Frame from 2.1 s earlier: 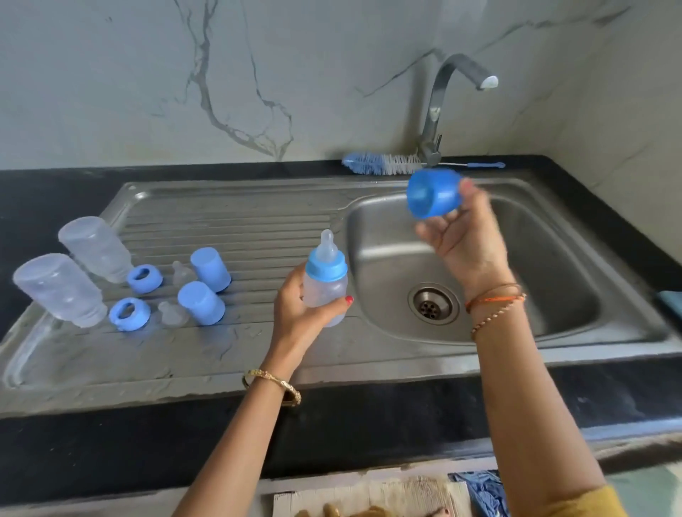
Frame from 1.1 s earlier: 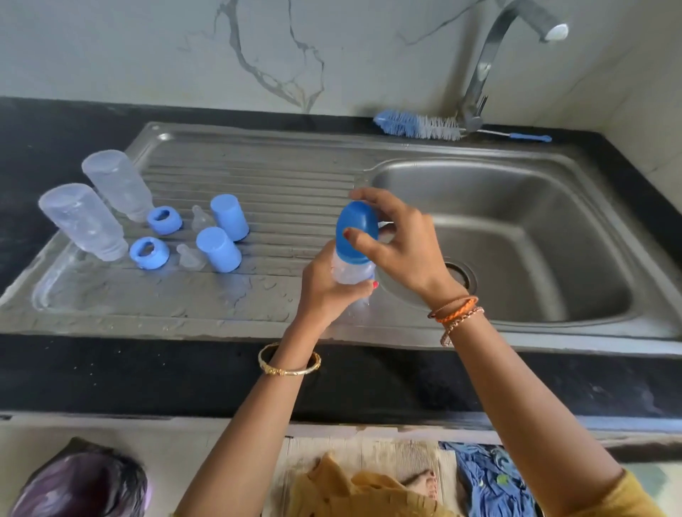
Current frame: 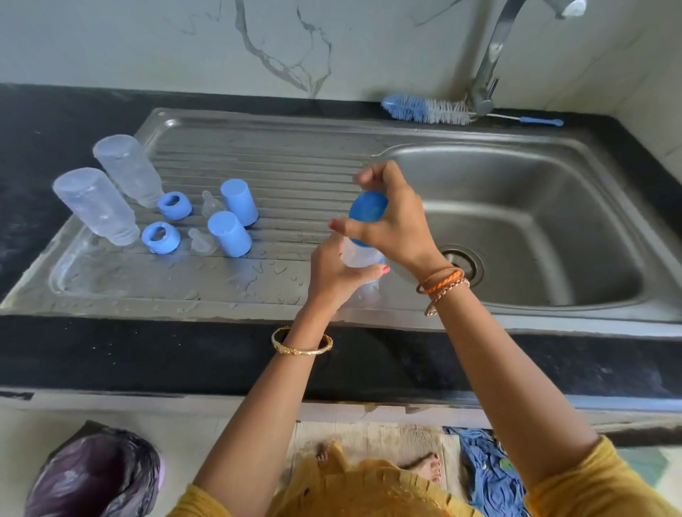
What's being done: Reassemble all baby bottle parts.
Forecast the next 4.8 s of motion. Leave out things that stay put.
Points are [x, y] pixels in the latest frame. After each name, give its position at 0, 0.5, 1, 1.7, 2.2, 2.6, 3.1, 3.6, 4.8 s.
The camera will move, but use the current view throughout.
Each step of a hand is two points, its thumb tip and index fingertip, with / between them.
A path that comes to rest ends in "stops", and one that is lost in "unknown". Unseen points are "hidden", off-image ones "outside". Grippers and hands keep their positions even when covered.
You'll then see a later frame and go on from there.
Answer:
blue dome cap: [369, 209] [363, 205] [363, 211] [368, 209] [396, 173] [403, 152] [366, 109] [332, 82] [334, 83]
small baby bottle with blue collar: [361, 254] [360, 256] [361, 258] [358, 259] [375, 227] [378, 192] [354, 154] [336, 127] [333, 123]
left hand: [384, 264]/[365, 243] [385, 266]/[365, 237] [385, 269]/[362, 248] [384, 269]/[365, 239] [398, 248]/[384, 216] [403, 210]/[383, 181] [383, 167]/[362, 142] [348, 133]/[333, 112] [311, 129]/[310, 107]
right hand: [329, 226]/[356, 184] [340, 223]/[346, 211] [335, 228]/[348, 201] [340, 232]/[355, 220] [364, 193]/[359, 149] [436, 95]/[396, 107] [357, 142]/[352, 132] [353, 133]/[343, 114] [347, 130]/[347, 108]

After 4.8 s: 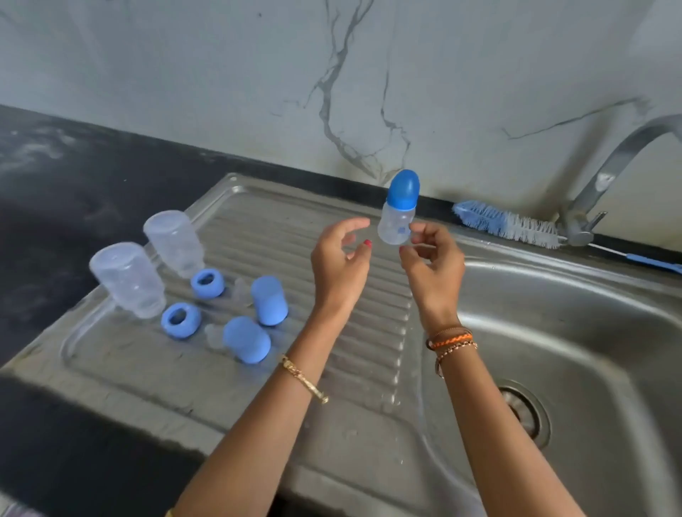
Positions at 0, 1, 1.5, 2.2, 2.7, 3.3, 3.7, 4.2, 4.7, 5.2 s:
clear baby bottle body: [128, 279] [117, 274] [199, 241] [406, 261] [248, 257] [87, 302] [107, 313] [158, 317] [137, 320] [132, 325]
light blue screw ring: [181, 320] [181, 320] [181, 320] [181, 320] [181, 320] [181, 320] [181, 316] [349, 231] [339, 292] [201, 324]
left hand: [364, 242]/[367, 219] [108, 307]/[109, 274] [120, 291]/[122, 251] [304, 316]/[308, 280] [215, 259]/[244, 258] [84, 296]/[74, 285] [120, 316]/[96, 291] [174, 333]/[154, 296] [161, 337]/[132, 305] [120, 325]/[142, 319]
right hand: [404, 247]/[409, 228] [86, 267]/[119, 230] [189, 211]/[223, 210] [433, 252]/[437, 259] [261, 284]/[275, 277] [178, 319]/[175, 297] [176, 318]/[181, 291] [333, 258]/[333, 234] [320, 309]/[359, 261] [195, 356]/[211, 267]

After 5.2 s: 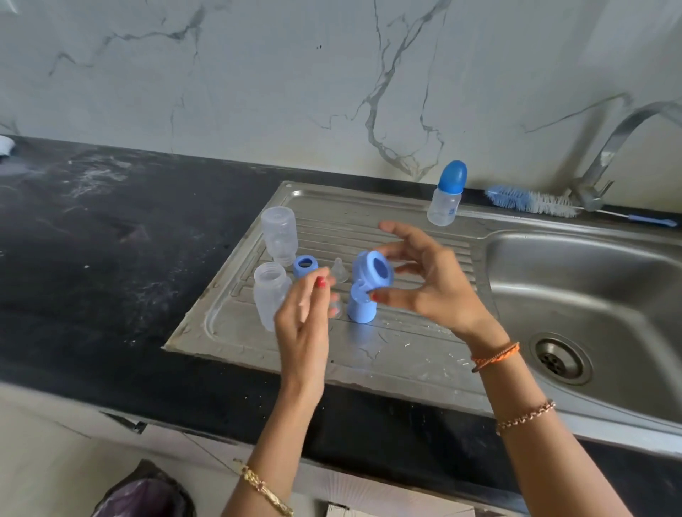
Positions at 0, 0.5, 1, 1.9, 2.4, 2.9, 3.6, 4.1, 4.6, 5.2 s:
light blue screw ring: [373, 270] [315, 309] [316, 315] [429, 290] [452, 277] [461, 268] [477, 266] [473, 271] [461, 280] [465, 281]
clear silicone nipple: hidden hidden hidden [486, 262] [497, 276] [480, 273] [475, 267] [470, 272] [459, 281] [463, 282]
left hand: [327, 270]/[334, 268] [297, 293]/[320, 295] [296, 297]/[319, 302] [420, 276]/[429, 270] [451, 260]/[451, 267] [462, 251]/[467, 253] [468, 249]/[481, 251] [467, 273]/[475, 262] [454, 278]/[455, 265] [459, 285]/[467, 263]
right hand: [368, 296]/[378, 226] [340, 262]/[341, 246] [319, 283]/[320, 282] [501, 256]/[496, 247] [506, 272]/[489, 256] [474, 268]/[476, 260] [476, 258]/[479, 258] [476, 273]/[467, 275] [467, 281]/[461, 275] [469, 271]/[461, 267]

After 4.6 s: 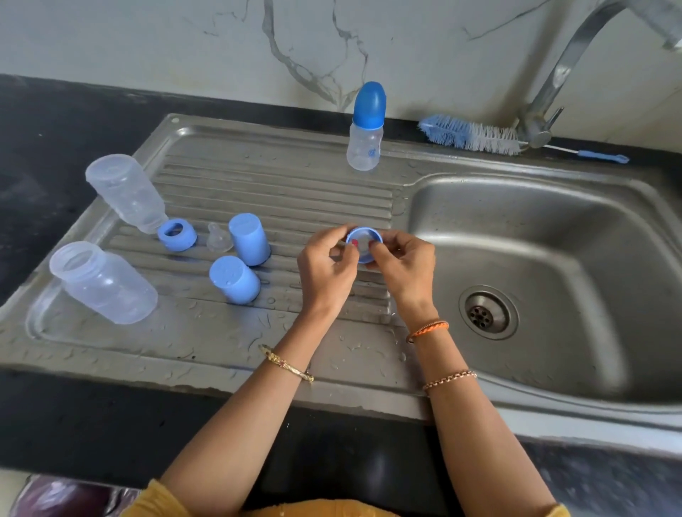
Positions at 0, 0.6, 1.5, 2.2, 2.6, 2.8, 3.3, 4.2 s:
light blue screw ring: [363, 244] [364, 247] [367, 243] [352, 244] [370, 241] [373, 242] [366, 243] [374, 230]
clear silicone nipple: [363, 245] [364, 247] [367, 244] [353, 245] [370, 241] [372, 242] [366, 243] [374, 231]
left hand: [352, 244]/[358, 226] [359, 251]/[365, 225] [362, 239]/[363, 220] [342, 240]/[348, 226] [366, 246]/[362, 220] [366, 252]/[364, 219] [359, 249]/[358, 218] [383, 229]/[375, 202]
right hand: [373, 245]/[365, 237] [372, 233]/[363, 228] [373, 237]/[359, 228] [360, 246]/[348, 231] [379, 241]/[367, 233] [380, 243]/[370, 232] [373, 248]/[365, 233] [378, 240]/[372, 224]

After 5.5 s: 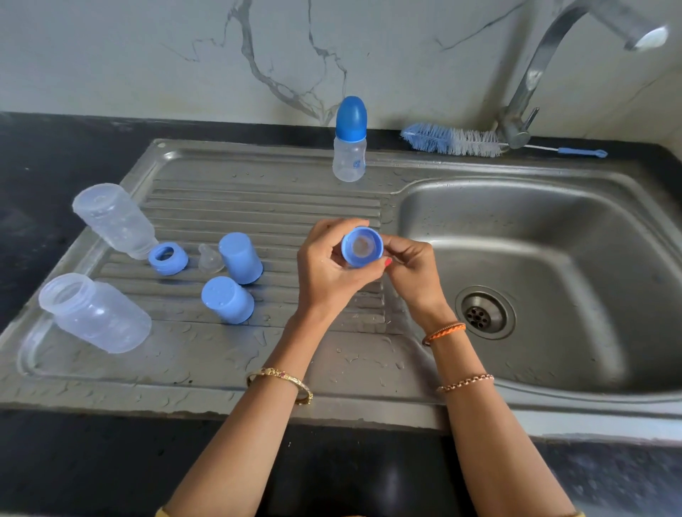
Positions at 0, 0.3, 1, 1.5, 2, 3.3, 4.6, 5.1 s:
clear baby bottle body: [97, 314] [97, 314] [97, 314] [97, 314] [97, 314] [97, 314] [110, 284] [259, 242]
light blue screw ring: [362, 246] [363, 254] [365, 252] [351, 255] [353, 252] [330, 257] [101, 233] [259, 223]
clear silicone nipple: [363, 246] [362, 254] [365, 252] [351, 254] [353, 251] [349, 256] [136, 222] [294, 211]
left hand: [383, 261]/[368, 223] [385, 269]/[367, 228] [357, 252]/[358, 226] [344, 246]/[348, 228] [343, 251]/[346, 223] [288, 249]/[290, 239] [154, 296]/[111, 266] [285, 263]/[252, 213]
right hand: [373, 259]/[362, 225] [364, 252]/[354, 238] [363, 246]/[356, 233] [356, 261]/[350, 243] [356, 251]/[352, 245] [343, 252]/[342, 232] [106, 264]/[105, 217] [258, 253]/[263, 189]

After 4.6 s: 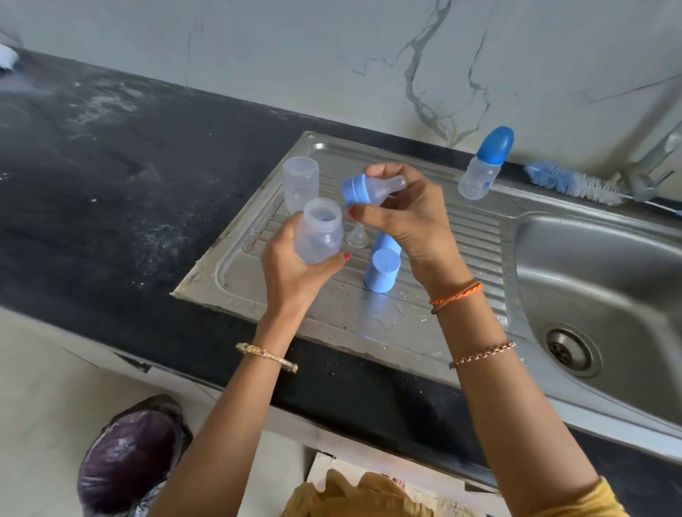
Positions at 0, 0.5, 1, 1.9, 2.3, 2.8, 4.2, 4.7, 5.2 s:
clear baby bottle body: [319, 232] [442, 226] [495, 233] [499, 231] [505, 242] [513, 239] hidden hidden [476, 243]
light blue screw ring: [356, 190] [484, 207] [537, 209] [523, 204] [548, 217] [563, 214] [543, 243] [547, 244] [488, 212]
clear silicone nipple: [385, 187] [520, 203] [561, 199] [536, 185] [562, 208] [592, 208] [557, 243] [562, 243] [497, 185]
left hand: [351, 249]/[318, 219] [457, 248]/[442, 202] [525, 246]/[501, 214] [534, 245]/[506, 222] [536, 262]/[519, 221] [532, 266]/[532, 223] unknown
right hand: [349, 213]/[365, 179] [475, 229]/[497, 182] [528, 199]/[539, 187] [545, 201]/[542, 169] [517, 230]/[533, 179] [527, 220]/[541, 170] [493, 261]/[521, 180] [510, 234]/[544, 196] [592, 208]/[545, 207]

